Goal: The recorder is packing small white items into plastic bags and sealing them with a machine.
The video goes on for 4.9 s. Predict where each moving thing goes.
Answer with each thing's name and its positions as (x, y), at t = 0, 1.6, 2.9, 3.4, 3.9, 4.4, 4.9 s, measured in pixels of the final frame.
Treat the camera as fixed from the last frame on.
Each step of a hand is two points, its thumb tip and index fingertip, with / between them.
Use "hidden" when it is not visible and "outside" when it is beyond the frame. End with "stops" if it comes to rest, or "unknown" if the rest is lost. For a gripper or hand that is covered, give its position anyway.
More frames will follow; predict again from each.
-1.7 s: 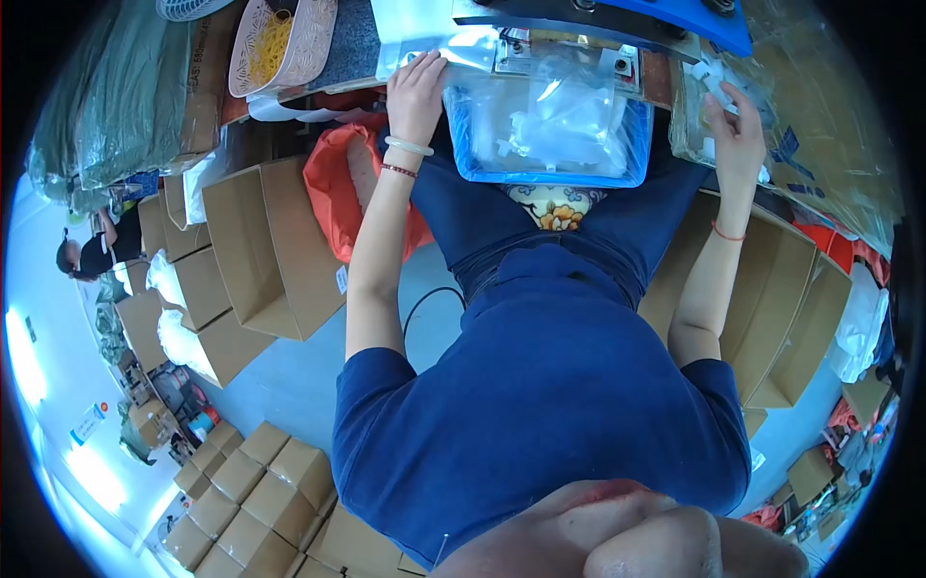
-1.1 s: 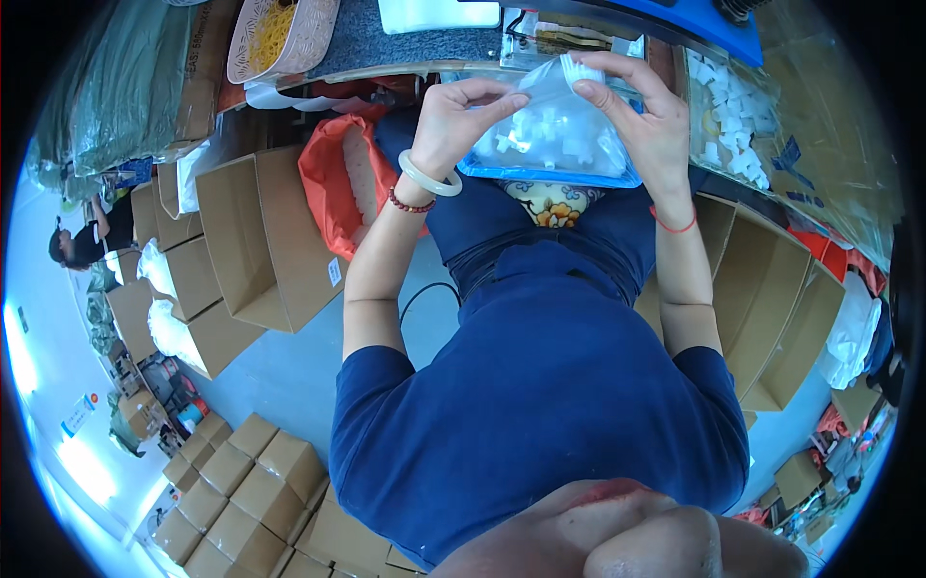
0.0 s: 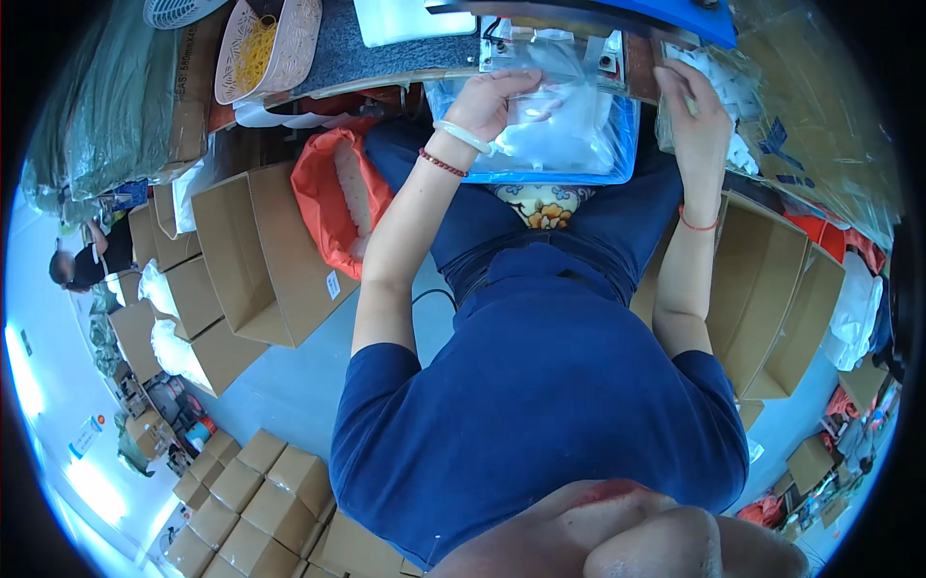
clear plastic bag: hidden hidden (552, 128) (558, 85) (551, 75) hidden hidden
white plastic spout: hidden (696, 80) (572, 101) (564, 45) hidden hidden hidden
clear plastic bag: hidden hidden hidden hidden (425, 54) (528, 100) (558, 87)
white plastic spout: hidden hidden hidden hidden (698, 80) (569, 81) (560, 44)
left hand: (531, 75)/(546, 75) (438, 29)/(419, 11) (539, 142)/(545, 141) (545, 82)/(558, 82) (432, 79)/(433, 65) (518, 118)/(515, 110) (542, 75)/(558, 79)
right hand: (654, 72)/(656, 57) (689, 75)/(697, 58) (581, 105)/(579, 92) (680, 65)/(680, 53) (688, 94)/(694, 78) (576, 95)/(569, 67) (689, 121)/(692, 110)

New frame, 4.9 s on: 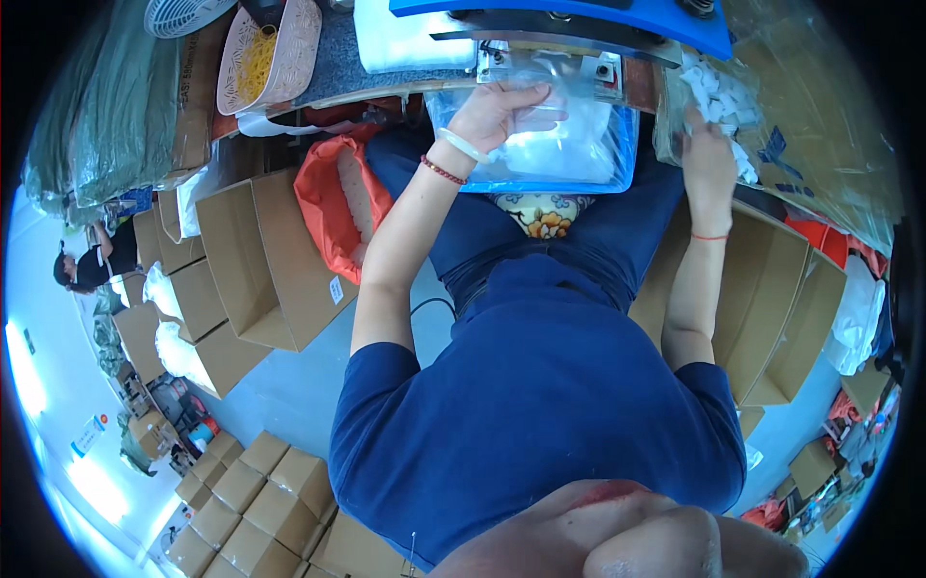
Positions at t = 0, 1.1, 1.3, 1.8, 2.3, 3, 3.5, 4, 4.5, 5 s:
clear plastic bag: hidden (531, 120) (549, 146) (554, 93) hidden hidden hidden hidden hidden hidden
clear plastic bag: hidden hidden hidden hidden (511, 95) (561, 101) (550, 88) hidden hidden hidden
white plastic spout: hidden hidden hidden hidden (563, 112) (561, 52) (558, 50) (556, 47) hidden hidden
clear plastic bag: hidden hidden hidden hidden hidden hidden (416, 48) (512, 102) (536, 118) (549, 93)
white plastic spout: hidden hidden hidden hidden hidden hidden (685, 82) (576, 119) (564, 100) (550, 48)
left hand: (540, 87)/(556, 91) (514, 125)/(513, 115) (534, 139)/(544, 141) (479, 59)/(474, 49) (460, 102)/(458, 91) (531, 97)/(547, 97) (453, 78)/(440, 45) (475, 108)/(469, 98) (515, 124)/(512, 112) (536, 91)/(552, 92)
right hand: (688, 131)/(691, 120) (572, 108)/(571, 83) (576, 110)/(572, 92) (688, 113)/(689, 95) (559, 128)/(563, 103) (656, 76)/(657, 53) (682, 87)/(682, 68) (577, 130)/(575, 105) (571, 110)/(573, 79) (683, 85)/(689, 72)

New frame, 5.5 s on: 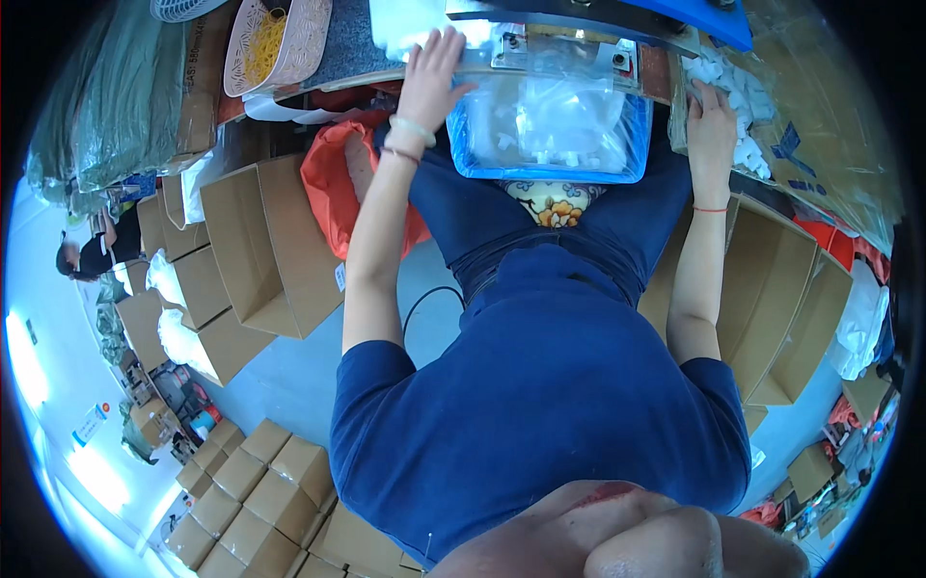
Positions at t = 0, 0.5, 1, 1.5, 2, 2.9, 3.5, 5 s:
clear plastic bag: (431, 36) (531, 87) (524, 98) (555, 127) (566, 88) hidden hidden hidden
white plastic spout: hidden (593, 101) (585, 86) (580, 99) (571, 45) (564, 46) hidden hidden
clear plastic bag: hidden hidden hidden hidden hidden (534, 97) (572, 86) hidden
white plastic spout: hidden hidden hidden hidden hidden (598, 91) (579, 37) hidden
left hand: (469, 71)/(464, 41) (492, 93)/(488, 83) (523, 105)/(515, 92) (544, 137)/(547, 134) (555, 73)/(569, 75) (501, 102)/(498, 91) (559, 81)/(572, 85) (548, 85)/(564, 88)
right hand: (695, 93)/(696, 80) (604, 109)/(599, 86) (609, 90)/(594, 73) (588, 103)/(585, 87) (696, 70)/(694, 56) (595, 107)/(598, 79) (653, 70)/(657, 49) (652, 70)/(654, 47)

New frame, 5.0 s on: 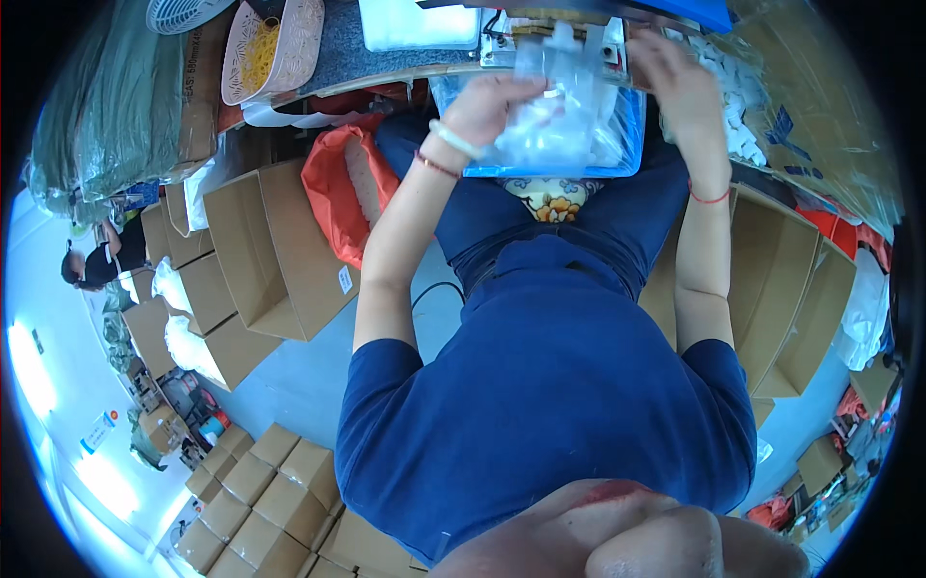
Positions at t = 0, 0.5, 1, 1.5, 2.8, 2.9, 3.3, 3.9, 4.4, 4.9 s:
clear plastic bag: hidden (413, 29) (518, 85) (551, 131) hidden hidden hidden hidden hidden hidden
white plastic spout: hidden (683, 50) (586, 97) (572, 93) hidden hidden hidden hidden hidden hidden
clear plastic bag: hidden hidden hidden hidden (529, 97) (537, 100) (555, 88) (558, 79) hidden hidden
white plastic spout: hidden hidden hidden hidden (567, 70) (571, 80) (557, 34) hidden hidden hidden
clear plastic bag: hidden hidden hidden hidden hidden hidden hidden (428, 40) (493, 155) (373, 98)
white plastic spout: hidden hidden hidden hidden hidden hidden hidden (701, 95) (650, 105) (595, 119)
left hand: (535, 82)/(552, 85) (447, 50)/(431, 30) (479, 96)/(475, 85) (536, 128)/(545, 129) (500, 106)/(496, 97) (511, 108)/(510, 102) (530, 77)/(546, 80) (467, 81)/(459, 49) (432, 52)/(428, 48) (473, 48)/(475, 39)
right hand: (637, 61)/(638, 38) (678, 56)/(687, 37) (588, 117)/(585, 89) (578, 97)/(575, 79) (564, 92)/(564, 56) (572, 91)/(572, 60) (662, 69)/(665, 45) (690, 94)/(695, 84) (516, 155)/(513, 154) (402, 99)/(400, 90)

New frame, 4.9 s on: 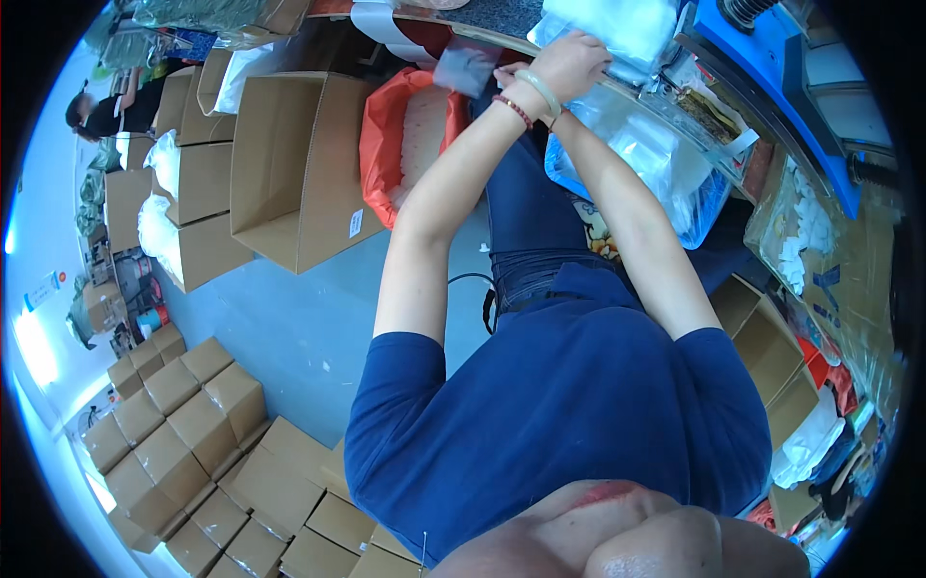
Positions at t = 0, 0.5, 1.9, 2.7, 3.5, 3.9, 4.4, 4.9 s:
wooden-handled wire brush: hidden hidden hidden hidden (756, 190) (735, 158) (724, 136) (678, 100)
clear plastic bag: (593, 36) (622, 100) (699, 139) (686, 124) (686, 124) (686, 124) hidden hidden
white plastic spout: (694, 183) (642, 178) (688, 98) hidden hidden hidden hidden hidden
left hand: (605, 68)/(609, 60) (591, 107)/(587, 94) (660, 124)/(662, 125) outside outside (602, 148)/(592, 122) (637, 148)/(621, 126) (622, 162)/(623, 152)
right hand: (497, 81)/(495, 71) (641, 187)/(640, 171) (714, 110)/(715, 106) (754, 175)/(761, 163) (762, 235)/(759, 226) (754, 217)/(759, 201) (746, 185)/(756, 166) (714, 143)/(713, 120)

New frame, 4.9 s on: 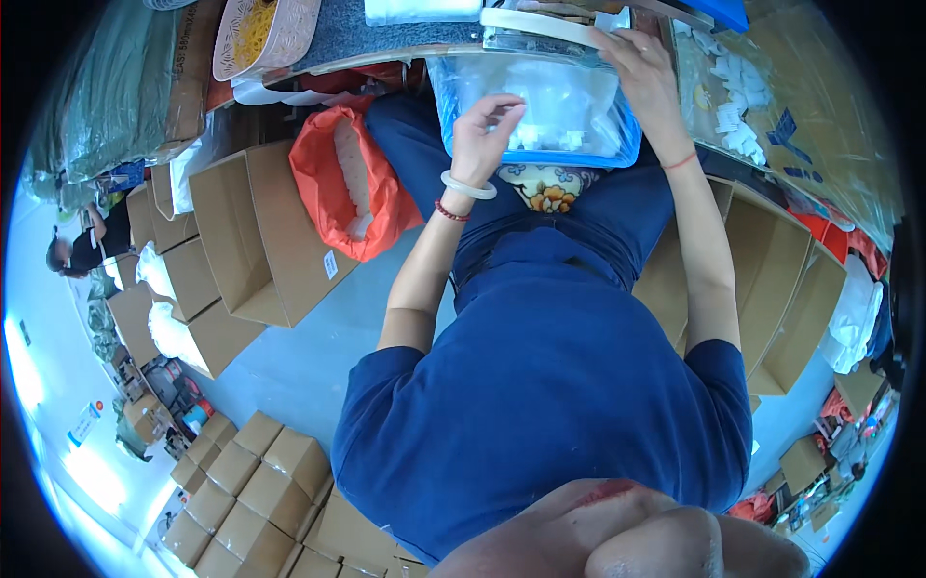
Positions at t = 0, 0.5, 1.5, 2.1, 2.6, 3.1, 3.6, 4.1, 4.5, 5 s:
wooden-handled wire brush: (553, 29) (593, 29) (616, 60) (601, 52) (595, 49) (611, 67) (589, 90) (651, 36) hidden hidden
left hand: (520, 112)/(519, 103) (454, 406)/(529, 398) (360, 492)/(499, 523) (578, 149)/(581, 138) (556, 137)/(554, 115) (552, 133)/(549, 113) (538, 124)/(536, 101) (419, 131)/(408, 129) (426, 167)/(394, 158) (432, 201)/(411, 195)
right hand: (611, 57)/(597, 33) (640, 69)/(629, 44) (653, 117)/(648, 90) (638, 115)/(633, 85) (630, 109)/(629, 82) (637, 132)/(638, 106) (630, 147)/(628, 128) (638, 23)/(623, 17) outside (680, 53)/(682, 44)

